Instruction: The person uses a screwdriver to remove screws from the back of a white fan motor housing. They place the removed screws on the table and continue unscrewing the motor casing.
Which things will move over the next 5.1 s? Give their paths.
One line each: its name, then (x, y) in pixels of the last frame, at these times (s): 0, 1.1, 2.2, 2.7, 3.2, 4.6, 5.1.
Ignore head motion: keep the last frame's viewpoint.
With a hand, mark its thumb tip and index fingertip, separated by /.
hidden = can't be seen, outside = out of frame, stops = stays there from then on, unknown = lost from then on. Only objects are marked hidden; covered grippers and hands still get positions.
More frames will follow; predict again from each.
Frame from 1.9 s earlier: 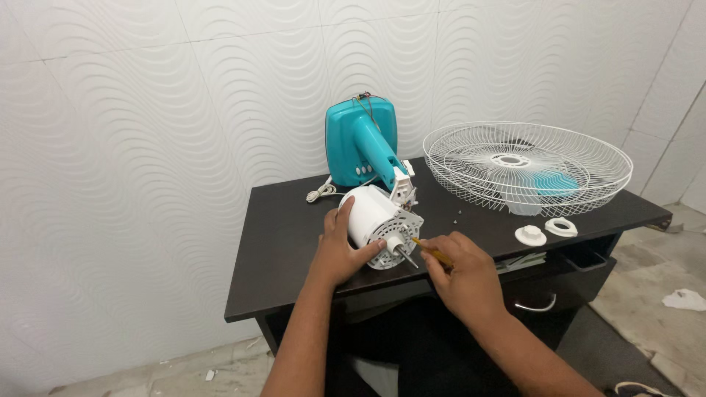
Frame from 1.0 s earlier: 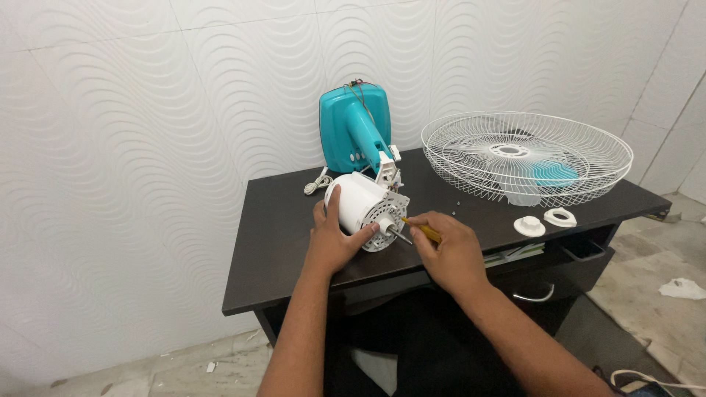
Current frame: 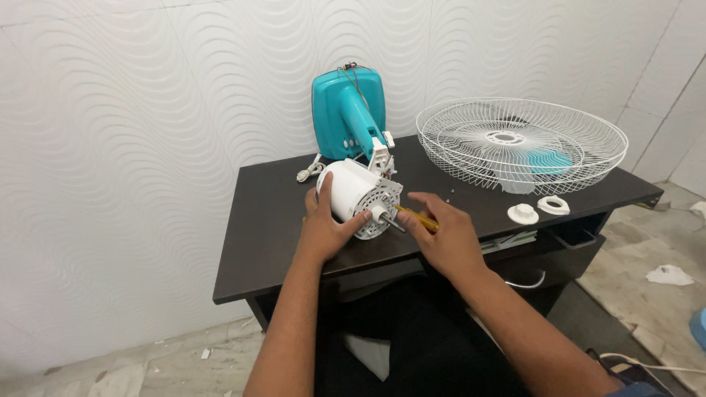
yellow-handled screwdriver: (417, 217) (418, 212) (423, 205) (420, 197) (415, 208) (493, 219) (506, 151)
white motor housing of teal fan: (356, 195) (355, 195) (352, 177) (350, 183) (351, 188) (364, 106) (383, 72)
left hand: (368, 217)/(325, 173) (363, 217)/(322, 172) (361, 205)/(313, 154) (359, 206)/(313, 165) (361, 209)/(316, 166) (363, 183)/(306, 57) (394, 137)/(329, 27)
right hand: (403, 217)/(414, 201) (407, 209)/(409, 205) (402, 194)/(397, 192) (401, 188)/(401, 193) (401, 198)/(402, 212) (485, 199)/(450, 212) (510, 127)/(473, 150)

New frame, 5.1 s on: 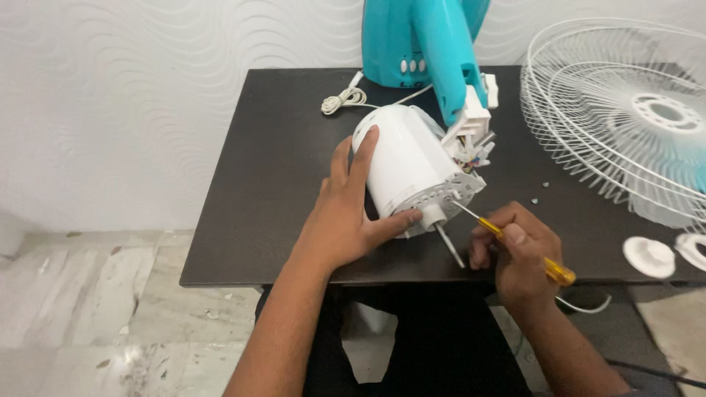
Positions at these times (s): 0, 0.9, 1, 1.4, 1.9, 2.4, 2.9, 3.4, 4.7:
yellow-handled screwdriver: (512, 241) (441, 238) (443, 241) (432, 263) (420, 272) (421, 274) (415, 273) stops
white motor housing of teal fan: (410, 169) (376, 210) (380, 214) (373, 236) (367, 244) (370, 242) (365, 241) stops
left hand: (416, 221)/(370, 130) (382, 239)/(344, 186) (383, 243)/(348, 192) (376, 260)/(344, 212) (369, 266)/(334, 224) (372, 265)/(337, 221) (369, 263)/(333, 221) stops
right hand: (515, 224)/(483, 235) (438, 226)/(424, 241) (440, 229)/(424, 245) (419, 249)/(409, 263) (408, 260)/(404, 277) (406, 262)/(412, 266) (398, 268)/(403, 265) (414, 267)/(399, 252) (402, 269)/(409, 267)

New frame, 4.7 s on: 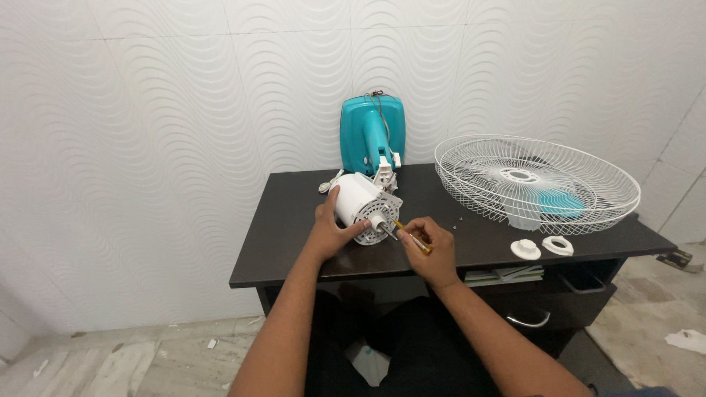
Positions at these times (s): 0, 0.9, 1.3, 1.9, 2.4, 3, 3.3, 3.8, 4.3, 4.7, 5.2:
yellow-handled screwdriver: (410, 235) (412, 232) (412, 231) (412, 233) (412, 236) (412, 237) (411, 236) (421, 222) (397, 232) hidden hidden
right hand: (400, 232)/(407, 231) (403, 230)/(406, 223) (407, 225)/(407, 227) (403, 229)/(406, 224) (408, 227)/(407, 227) (405, 231)/(406, 229) (402, 233)/(403, 226) (413, 220)/(414, 215) (402, 221)/(403, 223) (380, 211)/(385, 222) (381, 214)/(384, 217)

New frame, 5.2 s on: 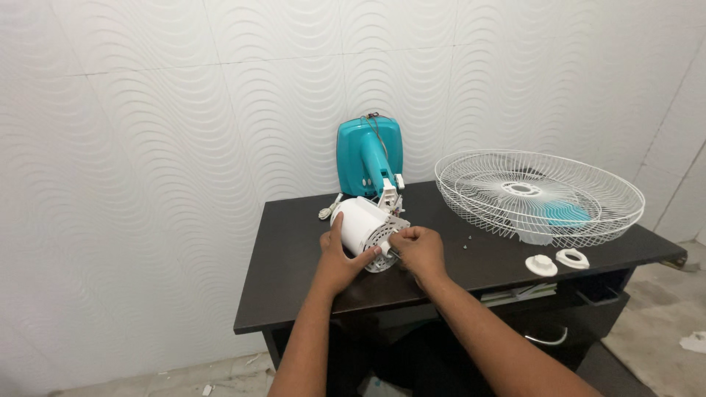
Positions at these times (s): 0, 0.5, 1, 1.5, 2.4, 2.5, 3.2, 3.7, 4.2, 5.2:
right hand: (390, 237)/(394, 240) (391, 234)/(393, 243) (391, 232)/(394, 240) (392, 236)/(397, 237) (391, 237)/(394, 246) (390, 237)/(393, 246) (391, 238)/(397, 241) (392, 236)/(397, 241) (430, 248)/(437, 255) (480, 237)/(478, 232)

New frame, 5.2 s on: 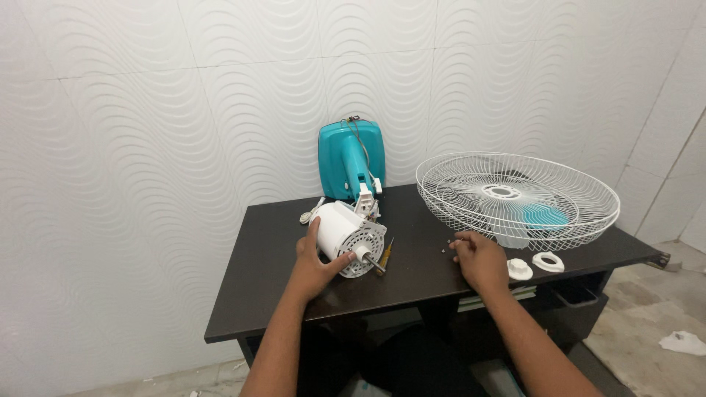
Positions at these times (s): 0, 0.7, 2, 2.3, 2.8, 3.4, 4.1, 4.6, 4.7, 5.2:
yellow-handled screwdriver: (386, 256) (386, 256) (386, 256) (386, 256) (386, 256) (386, 256) (384, 261) (392, 272) (395, 278) (385, 276)
left hand: (352, 257)/(313, 220) (357, 258)/(318, 218) (354, 258)/(314, 220) (355, 258)/(315, 218) (355, 257)/(315, 218) (356, 258)/(316, 218) (351, 257)/(314, 219) (342, 249)/(315, 222) (341, 249)/(314, 221) (346, 256)/(314, 222)
right hand: (459, 241)/(457, 236) (453, 249)/(456, 245) (419, 274)/(435, 254) (423, 269)/(440, 250) (427, 276)/(444, 256) (426, 268)/(446, 247) (387, 278)/(388, 251) (393, 280)/(402, 265) (399, 282)/(399, 267) (392, 275)/(378, 268)

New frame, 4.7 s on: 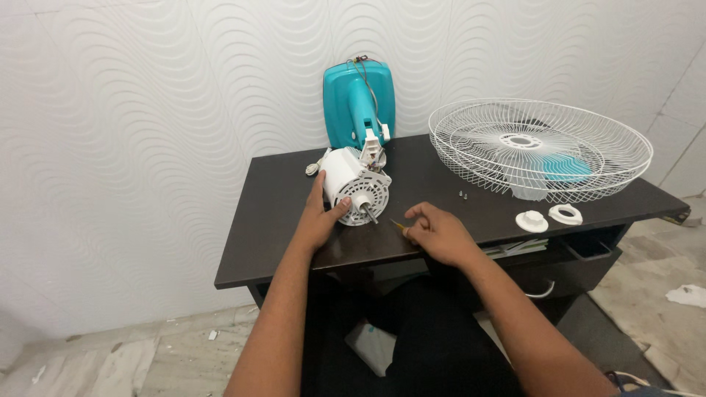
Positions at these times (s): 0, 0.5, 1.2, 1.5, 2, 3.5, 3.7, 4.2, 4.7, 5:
yellow-handled screwdriver: (405, 229) (394, 227) (396, 228) (391, 223) (389, 222) (381, 219) stops
left hand: (349, 200)/(321, 172) (355, 207)/(321, 172) (365, 216)/(356, 167) (363, 214)/(356, 170) (364, 216)/(350, 166) (378, 210)/(340, 170) (371, 211)/(339, 170) (368, 208)/(338, 170) (379, 209)/(338, 174) (369, 206)/(336, 175)
right hand: (409, 232)/(409, 218) (402, 226)/(387, 219) (394, 222)/(386, 222) (388, 225)/(384, 221) (388, 224)/(384, 220) (380, 223)/(379, 219) (386, 216)/(380, 225) (383, 220)/(376, 215) (381, 221)/(375, 222) (379, 222)/(376, 212)

